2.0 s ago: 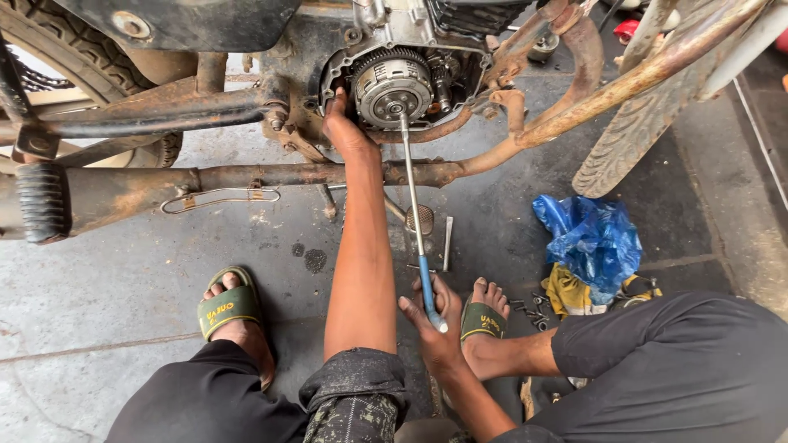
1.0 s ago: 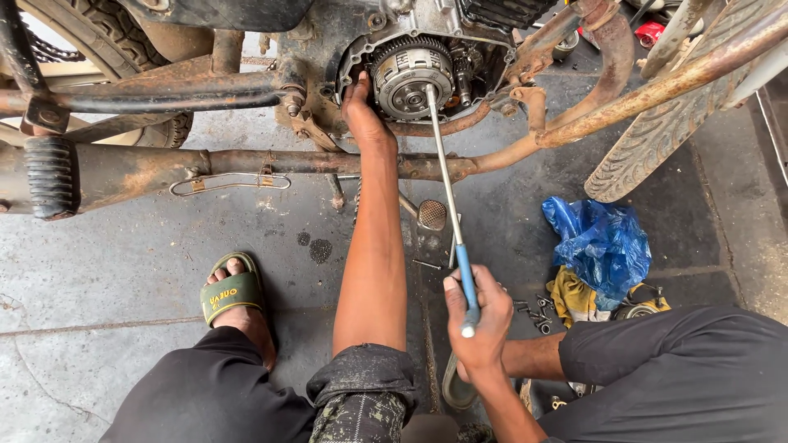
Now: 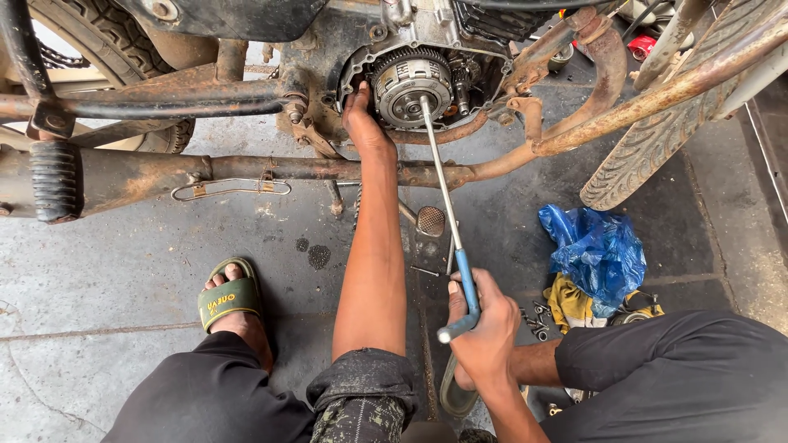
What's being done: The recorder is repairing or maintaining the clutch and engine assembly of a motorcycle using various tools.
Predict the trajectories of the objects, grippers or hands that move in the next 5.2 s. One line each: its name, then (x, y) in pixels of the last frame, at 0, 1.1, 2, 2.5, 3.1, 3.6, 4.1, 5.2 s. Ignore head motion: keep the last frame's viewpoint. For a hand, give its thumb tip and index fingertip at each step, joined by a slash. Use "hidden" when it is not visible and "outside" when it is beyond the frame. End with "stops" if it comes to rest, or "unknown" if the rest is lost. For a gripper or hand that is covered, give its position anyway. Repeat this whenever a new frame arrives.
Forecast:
right hand: (454, 285)/(458, 279) (453, 287)/(461, 271) (467, 282)/(461, 268) (457, 284)/(455, 273) (439, 299)/(444, 283) (421, 293)/(427, 285) (436, 293)/(439, 290) (454, 292)/(456, 286)

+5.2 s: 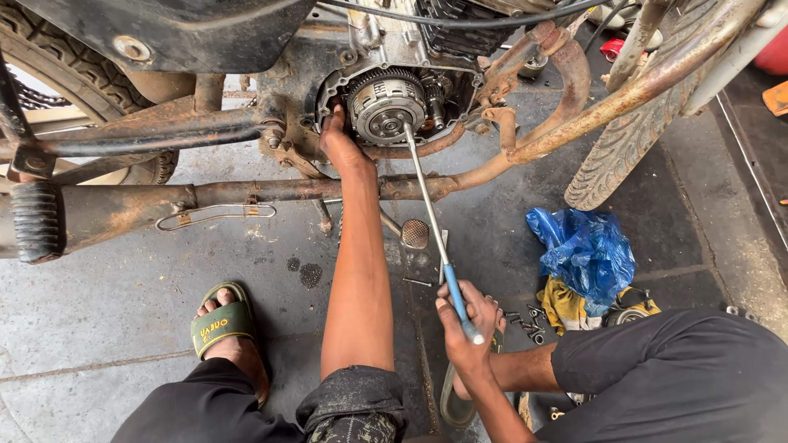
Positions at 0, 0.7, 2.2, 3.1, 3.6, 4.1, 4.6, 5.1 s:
T-handle socket wrench with blue grip: (438, 236) (429, 237) (406, 244) (412, 242) (411, 240) (401, 241) (404, 237) (419, 250)
left hand: (339, 109)/(343, 102) (335, 115)/(338, 104) (333, 98)/(341, 90) (341, 101)/(349, 99) (345, 97)/(352, 103) (340, 103)/(347, 97) (341, 99)/(348, 88) (349, 97)/(357, 88)
right hand: (439, 302)/(441, 296) (412, 316)/(429, 299) (401, 321)/(404, 315) (412, 315)/(411, 306) (413, 313)/(412, 303) (390, 332)/(399, 309) (397, 330)/(401, 303) (411, 327)/(414, 316)

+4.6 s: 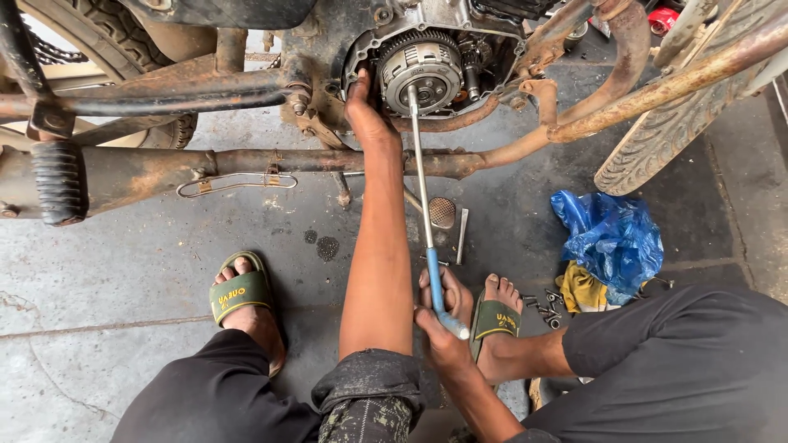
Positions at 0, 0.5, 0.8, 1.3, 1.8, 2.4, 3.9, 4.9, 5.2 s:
T-handle socket wrench with blue grip: (427, 218) (441, 231) (444, 229) (447, 225) (441, 225) (428, 217) (461, 211) stops
right hand: (418, 312)/(423, 285) (432, 309)/(436, 298) (442, 301)/(444, 288) (447, 300)/(448, 288) (438, 301)/(446, 284) (424, 301)/(427, 283) (463, 280)/(464, 273) (450, 282)/(455, 279) (451, 279)/(455, 276)

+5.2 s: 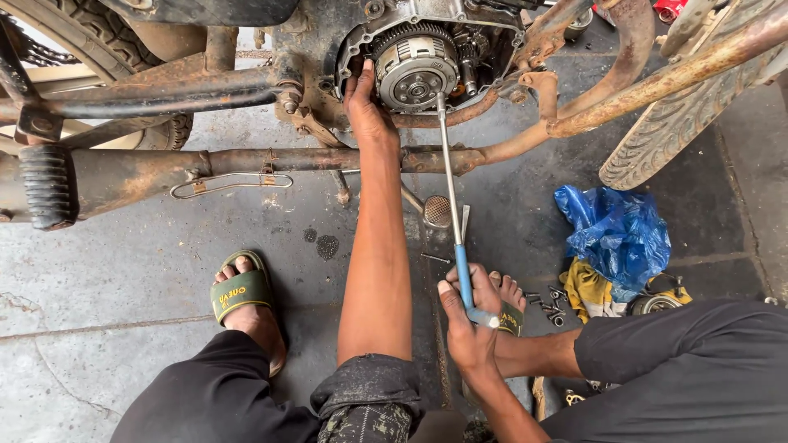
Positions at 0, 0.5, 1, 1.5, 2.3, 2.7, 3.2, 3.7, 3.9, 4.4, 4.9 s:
T-handle socket wrench with blue grip: (454, 217) (449, 218) (460, 213) (443, 216) (438, 213) (457, 205) (434, 213) (439, 209) (441, 207) (435, 212) (430, 213)
left hand: (366, 64)/(363, 52) (368, 62)/(362, 49) (356, 60)/(354, 50) (355, 57)/(356, 52) (349, 61)/(362, 50) (351, 56)/(363, 47) (359, 57)/(368, 50) (354, 59)/(361, 53) (353, 60)/(357, 52) (342, 61)/(351, 49) (335, 62)/(349, 47)
right hand: (444, 284)/(448, 281) (439, 285)/(446, 281) (462, 263)/(468, 258) (421, 297)/(438, 279) (452, 281)/(450, 274) (444, 281)/(452, 282) (436, 288)/(437, 273) (443, 274)/(451, 265) (426, 285)/(445, 273) (412, 299)/(431, 279) (397, 302)/(417, 284)

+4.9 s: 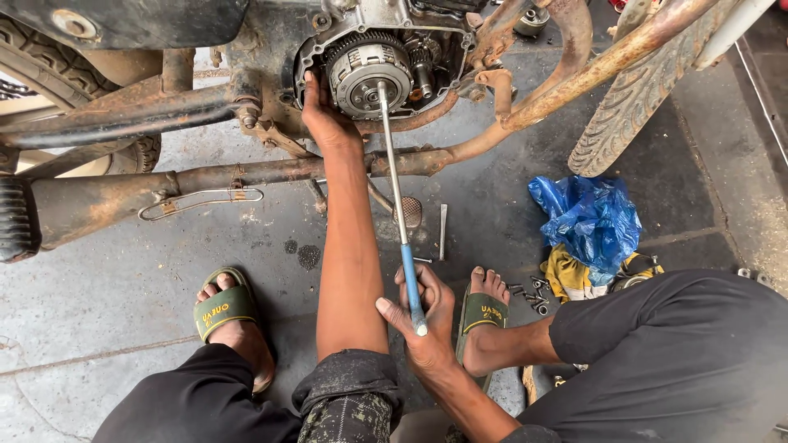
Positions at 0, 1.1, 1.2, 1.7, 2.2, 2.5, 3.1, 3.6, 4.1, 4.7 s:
T-handle socket wrench with blue grip: (401, 213) (449, 232) (444, 242) (445, 252) stops
left hand: (305, 75)/(319, 59) (319, 72)/(332, 62) (322, 74)/(332, 67) (315, 86)/(319, 81) (401, 138)/(378, 117) (420, 138)/(391, 90) (404, 108)/(403, 104) (412, 105)/(409, 99) stops
right hand: (377, 303)/(396, 284) (425, 283)/(438, 283) (413, 290)/(429, 283) (414, 214)/(431, 202) (416, 107)/(438, 65) (414, 99)/(437, 63) (420, 90)/(437, 57) (427, 79)/(438, 57) (432, 74)/(442, 58) (430, 74)/(446, 55)

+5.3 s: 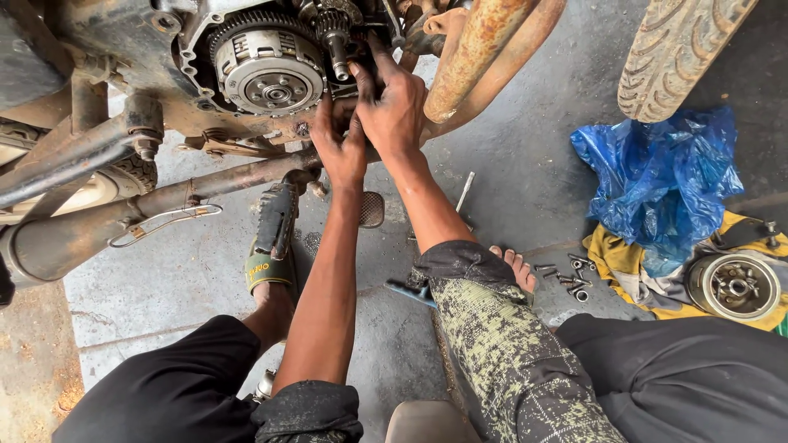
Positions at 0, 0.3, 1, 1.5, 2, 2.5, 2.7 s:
small dark metal engine part: hidden hidden hidden hidden (396, 139) (510, 227) (532, 239)
left hand: (359, 110)/(341, 89) (357, 110)/(347, 97) (361, 120)/(345, 96) (329, 109)/(318, 95) (289, 21)/(193, 35) outside/(277, 46) outside/(277, 48)
right hand: (351, 62)/(369, 29) (347, 86)/(377, 40) (368, 74)/(389, 35) (366, 65)/(391, 26) (387, 128)/(404, 99) (503, 212)/(516, 202) (524, 234)/(535, 228)

